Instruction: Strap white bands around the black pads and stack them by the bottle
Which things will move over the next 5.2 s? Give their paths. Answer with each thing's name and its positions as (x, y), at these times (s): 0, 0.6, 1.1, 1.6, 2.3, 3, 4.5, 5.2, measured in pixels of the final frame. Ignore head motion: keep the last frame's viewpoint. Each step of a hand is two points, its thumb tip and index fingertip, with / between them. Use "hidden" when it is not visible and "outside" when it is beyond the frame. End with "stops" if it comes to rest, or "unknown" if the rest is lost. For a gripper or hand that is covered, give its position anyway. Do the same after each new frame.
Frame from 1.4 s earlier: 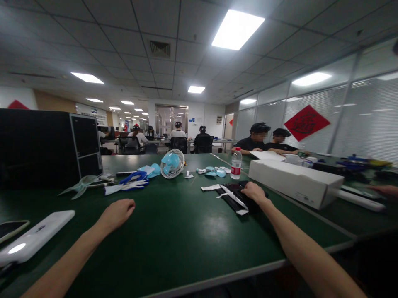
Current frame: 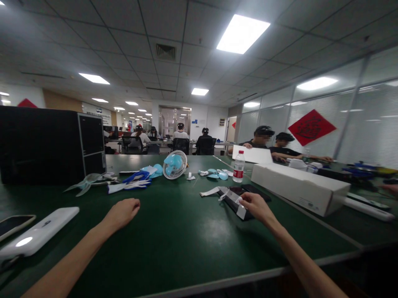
black pad: (241, 203) (241, 203) (241, 203) (240, 202) (250, 183) (179, 219) (171, 224) (170, 223)
white band with tabs: (226, 192) (216, 165) (210, 184) (210, 183) (210, 183) (210, 183) (209, 183) (213, 170)
left hand: (139, 208)/(139, 209) (139, 208)/(140, 210) (139, 209)/(140, 210) (140, 210)/(140, 212) (141, 210)/(141, 213) (146, 209)/(146, 211) (156, 218)/(155, 206) (155, 218)/(155, 205)
right hand: (240, 200)/(239, 202) (220, 173)/(220, 173) (212, 186)/(213, 182) (242, 194)/(247, 192) (256, 173)/(258, 172) (186, 202)/(185, 199) (215, 190)/(216, 190) (222, 175)/(222, 178)

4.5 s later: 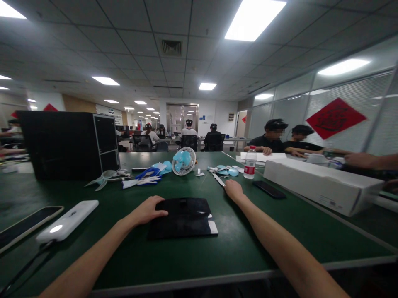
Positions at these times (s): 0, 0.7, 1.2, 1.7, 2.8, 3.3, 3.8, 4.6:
white band with tabs: (219, 180) (223, 166) (180, 179) (176, 197) (179, 221) stops
left hand: (168, 212)/(166, 201) (167, 213)/(166, 201) (149, 178)/(154, 175) (161, 196)/(163, 197) (162, 221)/(162, 219) (163, 222)/(176, 223) stops
right hand: (225, 187)/(226, 187) (233, 171)/(233, 175) (208, 186)/(207, 189) (204, 197)/(211, 203) (206, 217)/(211, 220) (202, 204)/(204, 208) (180, 228)/(175, 227) (185, 250)/(176, 243)

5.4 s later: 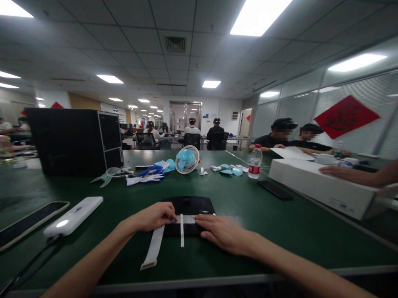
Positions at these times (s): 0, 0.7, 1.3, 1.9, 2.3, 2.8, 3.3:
black pad: (187, 216) (187, 216) (185, 216) (247, 193) (253, 195) stops
white band with tabs: (182, 219) (182, 219) (182, 218) (235, 186) (242, 189) stops
left hand: (171, 221)/(178, 224) (165, 221)/(172, 222) (161, 195)/(164, 197) (157, 195)/(158, 194) stops
right hand: (202, 235)/(193, 223) (199, 209)/(195, 203) (187, 202)/(185, 199) (250, 184)/(250, 186) (258, 188)/(258, 189) (256, 190)/(265, 198) (256, 202)/(262, 206)

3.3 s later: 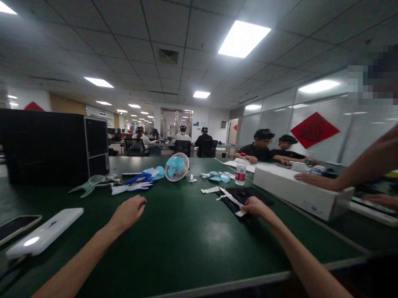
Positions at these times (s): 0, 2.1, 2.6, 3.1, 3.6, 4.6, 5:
black pad: (237, 201) hidden (225, 215) (176, 225) (169, 227) stops
white band with tabs: (228, 195) (213, 182) stops
left hand: (145, 206)/(147, 205) (147, 208)/(148, 209) (147, 209)/(149, 210) (153, 214)/(152, 206) (155, 222)/(154, 207) stops

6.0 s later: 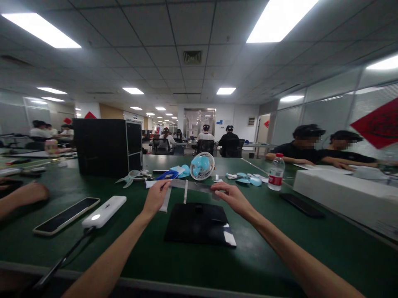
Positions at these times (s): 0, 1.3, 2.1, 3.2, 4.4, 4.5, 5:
white band with tabs: (187, 185) (198, 227) stops
left hand: (169, 182)/(171, 180) (180, 223)/(177, 226) (182, 226)/(198, 228) (186, 226)/(197, 228) (188, 228)/(195, 231) (188, 228)/(194, 231) (182, 227)/(184, 228)
right hand: (216, 191)/(210, 189) (225, 224)/(222, 224) (225, 227)/(222, 226) (207, 256)/(196, 248) (202, 242)/(195, 235) (204, 238)/(198, 236) (218, 226)/(224, 234)

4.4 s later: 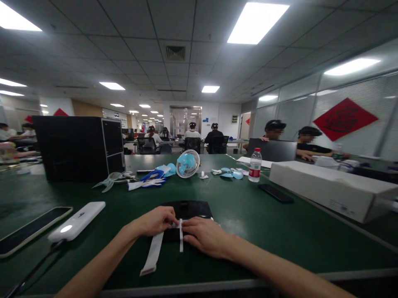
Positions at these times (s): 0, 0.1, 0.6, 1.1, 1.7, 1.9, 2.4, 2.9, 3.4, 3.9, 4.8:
black pad: (185, 216) (185, 216) (185, 216) (185, 216) (182, 221) (182, 222) (191, 216) (242, 197) (257, 202) stops
white band with tabs: (181, 224) (181, 224) (181, 224) (181, 223) (180, 223) (180, 223) (186, 215) (231, 195) (245, 197) stops
left hand: (171, 226)/(179, 228) (172, 227)/(178, 229) (166, 227)/(168, 227) (168, 215)/(165, 217) (149, 200)/(147, 201) (149, 202)/(147, 202) (149, 202)/(147, 203) (150, 203)/(148, 203) (151, 203)/(149, 204) (150, 203)/(149, 204) (153, 204)/(152, 205)
right hand: (185, 239)/(178, 233) (187, 235)/(182, 234) (201, 221)/(207, 228) (204, 215)/(204, 218) (185, 209)/(183, 204) (184, 208)/(182, 204) (192, 202)/(188, 199) (242, 189)/(240, 189) (262, 194)/(263, 193) (260, 192)/(266, 194) (261, 210)/(269, 216)

